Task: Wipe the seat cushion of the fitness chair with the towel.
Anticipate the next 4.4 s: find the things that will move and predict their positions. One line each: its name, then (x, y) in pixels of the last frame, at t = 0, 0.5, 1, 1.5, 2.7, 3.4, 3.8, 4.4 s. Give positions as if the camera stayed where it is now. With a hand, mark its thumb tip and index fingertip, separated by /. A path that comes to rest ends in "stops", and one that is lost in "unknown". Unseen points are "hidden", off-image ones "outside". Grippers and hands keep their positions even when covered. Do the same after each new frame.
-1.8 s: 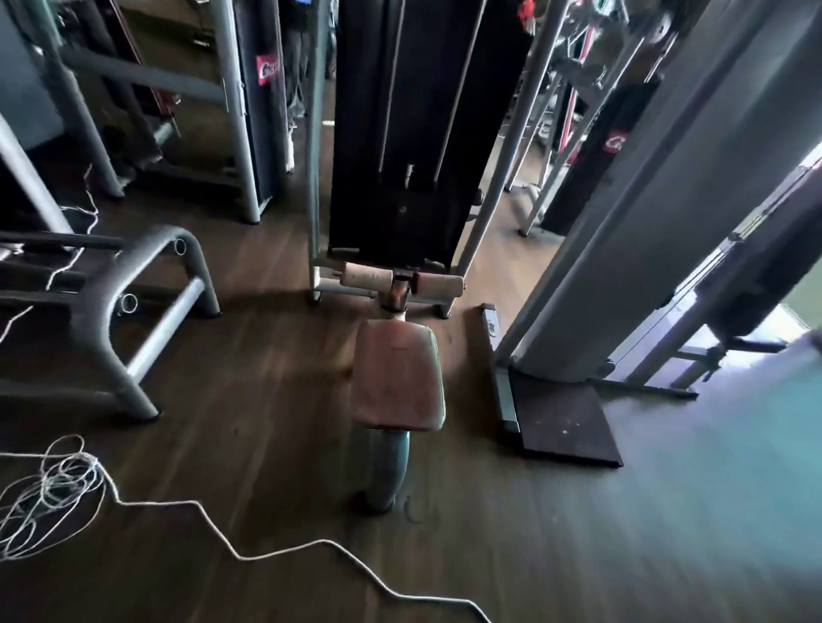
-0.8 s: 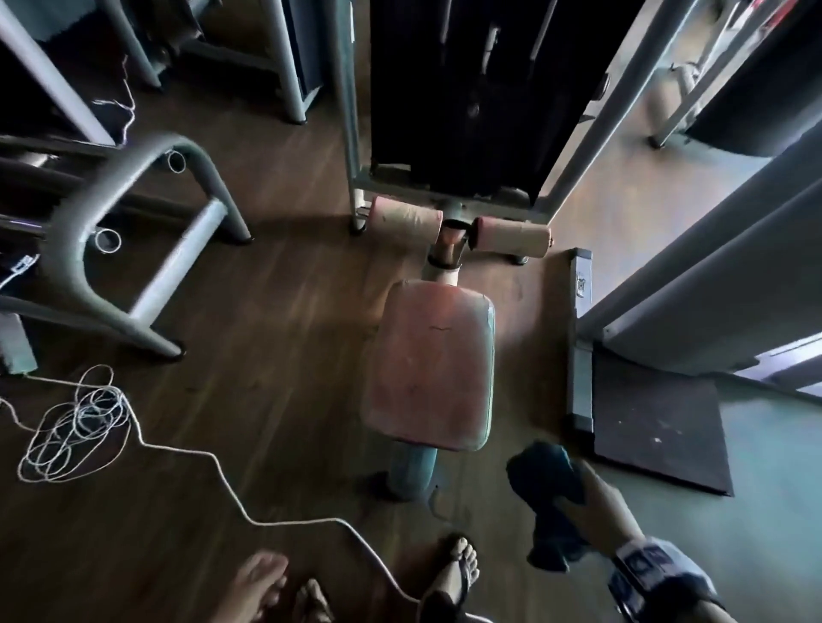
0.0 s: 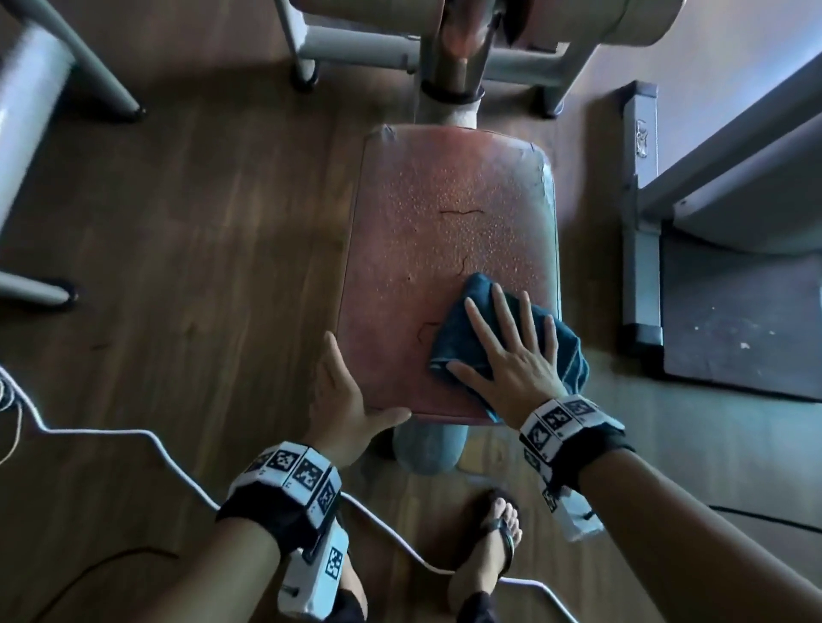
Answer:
dark blue towel: (503, 347) (499, 368) (491, 366) (496, 378) (493, 380) (487, 352) (488, 380) (486, 382)
right hand: (452, 363)/(474, 298) (454, 396)/(473, 344) (438, 390)/(475, 322) (449, 374)/(473, 329) (453, 376)/(444, 338) (451, 338)/(432, 306) (451, 378)/(432, 349) (449, 382)/(422, 344)

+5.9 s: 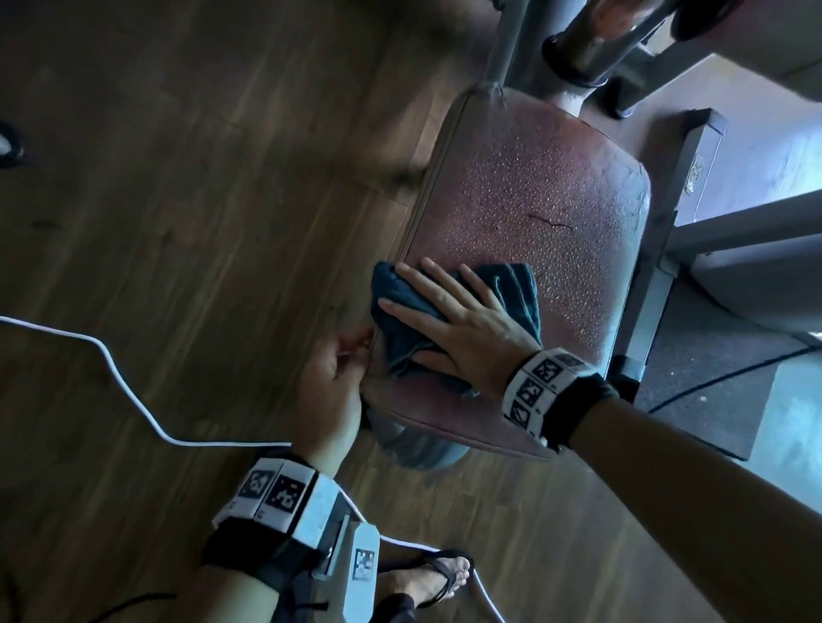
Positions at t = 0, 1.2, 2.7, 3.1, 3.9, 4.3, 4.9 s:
dark blue towel: (452, 315) (587, 160) (573, 426) (589, 388) (579, 435) (593, 414) (598, 358)
left hand: (364, 343)/(373, 333) (418, 328)/(374, 306) (505, 325)/(393, 253) (491, 335)/(398, 255) stops
right hand: (416, 352)/(391, 295) (564, 147)/(580, 96) (533, 434)/(571, 387) (564, 376)/(625, 351) (568, 419)/(616, 394) (596, 396)/(637, 373) (594, 347)/(642, 321)

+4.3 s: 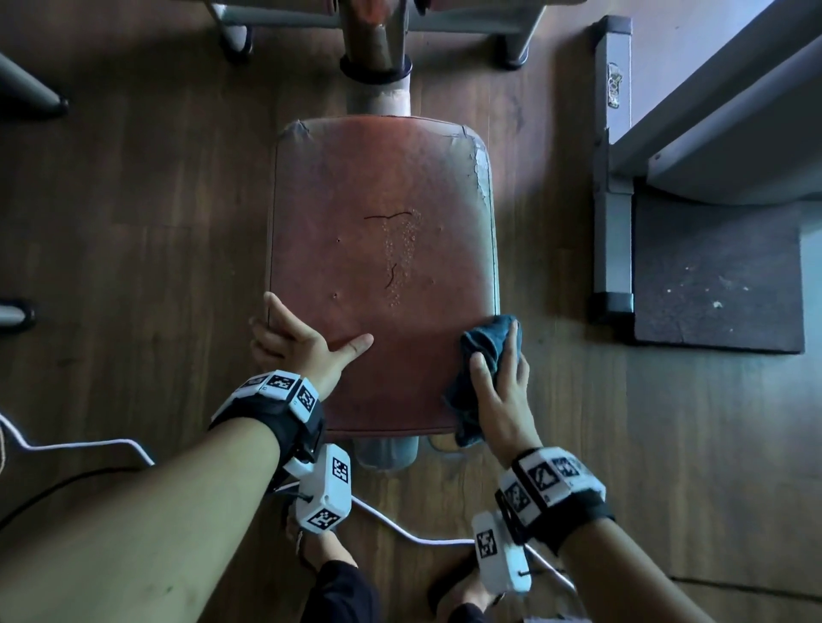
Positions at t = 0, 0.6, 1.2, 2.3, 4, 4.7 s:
dark blue towel: (480, 372) (479, 318) (477, 319) (473, 223) (408, 124) (356, 124)
right hand: (474, 356)/(515, 319) (466, 311)/(510, 269) (468, 327)/(505, 286) (456, 236)/(492, 192) (385, 109)/(387, 101) (335, 115)/(334, 98)

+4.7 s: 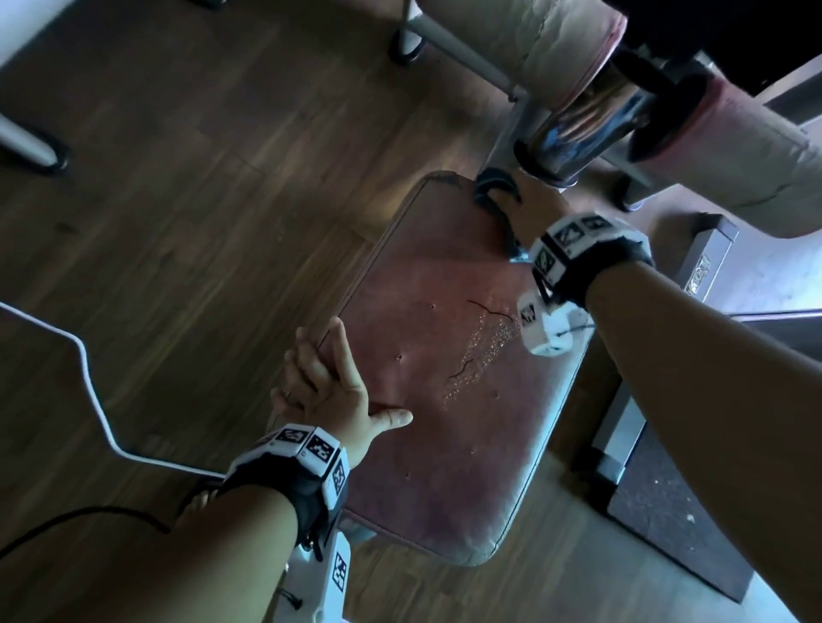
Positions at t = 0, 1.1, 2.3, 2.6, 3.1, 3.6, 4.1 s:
dark blue towel: (503, 206) (475, 199) (481, 443) (482, 456) (487, 436) (496, 413) (485, 380)
right hand: (492, 188)/(496, 170) (452, 207)/(442, 171) (440, 424)/(457, 384) (440, 444)/(454, 398) (456, 422)/(466, 369) (465, 407)/(477, 350) (467, 365)/(472, 313)

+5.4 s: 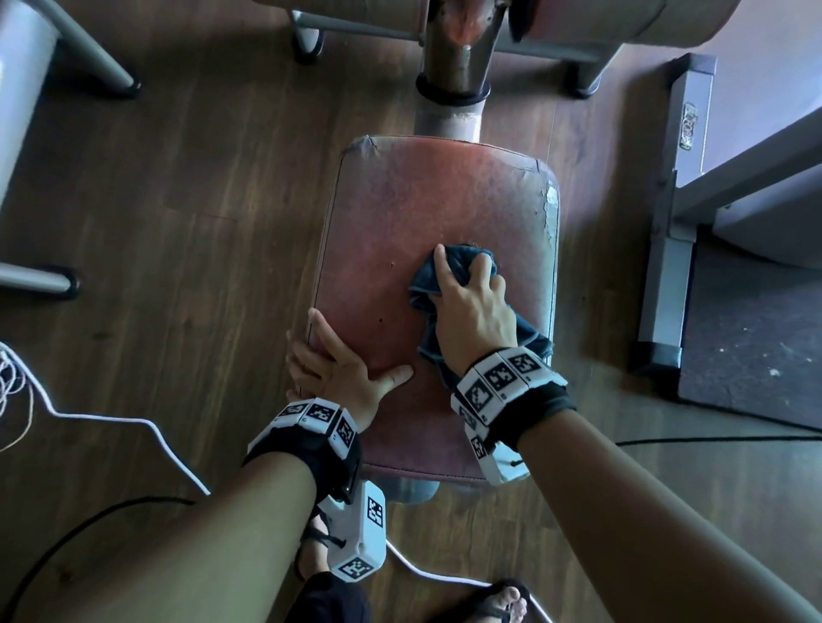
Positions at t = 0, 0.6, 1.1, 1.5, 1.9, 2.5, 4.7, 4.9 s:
dark blue towel: (469, 308) (489, 302) (496, 300) (476, 273) (495, 338) (506, 465) (483, 456) (425, 425)
left hand: (413, 367)/(308, 311) (415, 365)/(307, 310) (415, 363)/(305, 312) (415, 363)/(306, 311) (414, 362)/(309, 311) (405, 363)/(310, 314) (302, 412)/(303, 352) (300, 420)/(298, 373)
right hand: (451, 296)/(445, 241) (467, 283)/(464, 232) (477, 285)/(471, 233) (458, 255)/(446, 203) (455, 334)/(446, 289) (499, 455)/(555, 440) (435, 438)/(484, 412) (354, 436)/(380, 383)

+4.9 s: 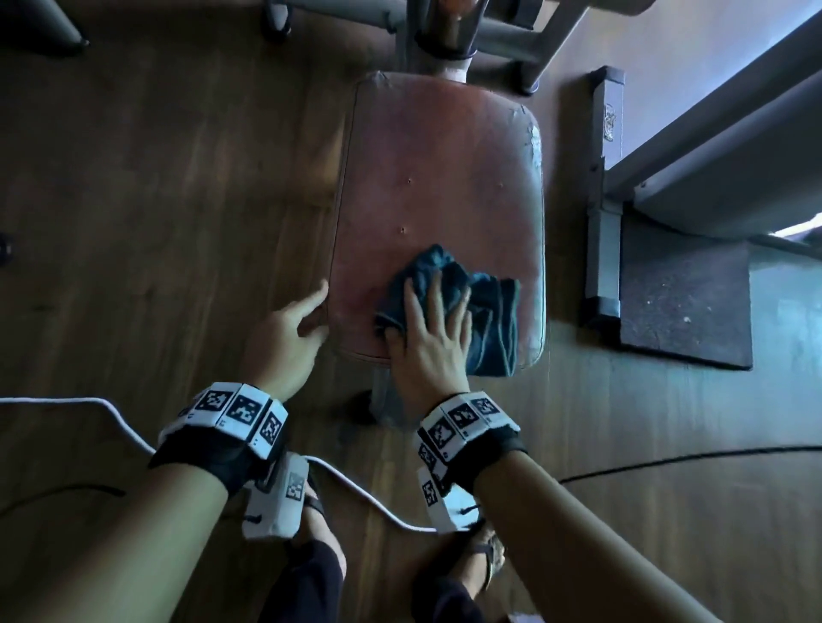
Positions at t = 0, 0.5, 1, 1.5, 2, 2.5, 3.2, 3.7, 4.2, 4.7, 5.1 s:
dark blue towel: (452, 312) (416, 310) (374, 328) (386, 353) (379, 345) (357, 316) (363, 283) (360, 285) (368, 243) (371, 204) (370, 205)
left hand: (328, 324)/(325, 279) (486, 318)/(424, 259) (393, 319)/(316, 294) (399, 335)/(326, 349) (392, 330)/(316, 338) (377, 310)/(314, 290) (371, 282)/(320, 239) (368, 287)/(325, 244) (377, 241)/(334, 188) (383, 205)/(339, 152) (393, 215)/(347, 167)
right hand: (387, 328)/(408, 281) (487, 292)/(511, 268) (499, 305)/(475, 284) (471, 284)/(497, 286) (472, 294)/(524, 258) (471, 293)/(521, 257) (471, 292)/(522, 256) (489, 276)/(524, 253) (480, 209)/(543, 193) (478, 217)/(540, 197) (475, 218)/(537, 197)

